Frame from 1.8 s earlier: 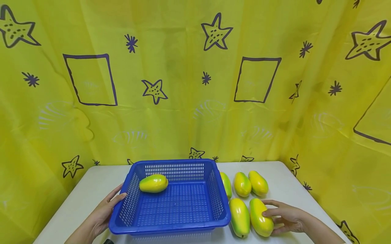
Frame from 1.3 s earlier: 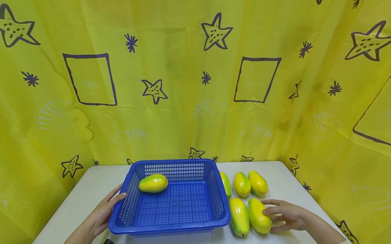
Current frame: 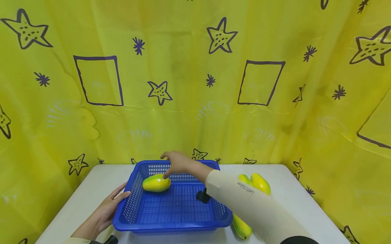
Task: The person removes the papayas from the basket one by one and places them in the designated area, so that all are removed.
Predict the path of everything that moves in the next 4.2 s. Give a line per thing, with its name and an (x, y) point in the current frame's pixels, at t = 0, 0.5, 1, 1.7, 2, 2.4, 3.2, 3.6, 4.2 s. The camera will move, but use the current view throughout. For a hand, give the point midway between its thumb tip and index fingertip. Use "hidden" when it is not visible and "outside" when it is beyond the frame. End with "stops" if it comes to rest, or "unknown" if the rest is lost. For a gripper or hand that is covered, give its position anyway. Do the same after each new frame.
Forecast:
yellow-green papaya: (157, 184) (156, 184) (156, 184) (157, 184) (157, 184) (157, 186) (162, 189) (166, 191) (173, 194)
right hand: (164, 168) (155, 180) (159, 183) (160, 184) (160, 184) (162, 186) (167, 188) (170, 190) (177, 193)

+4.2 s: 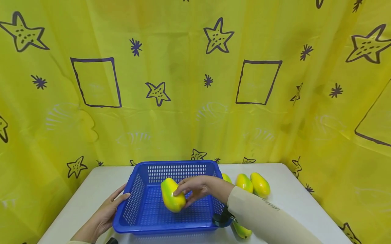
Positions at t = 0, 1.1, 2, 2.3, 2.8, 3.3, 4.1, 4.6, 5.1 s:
yellow-green papaya: (173, 195) (199, 192) (218, 194) (224, 195) (233, 195) (246, 196) (269, 198) (280, 201) (285, 208)
right hand: (177, 193) (204, 188) (224, 189) (229, 190) (239, 192) (254, 192) (276, 196) (285, 200) (290, 206)

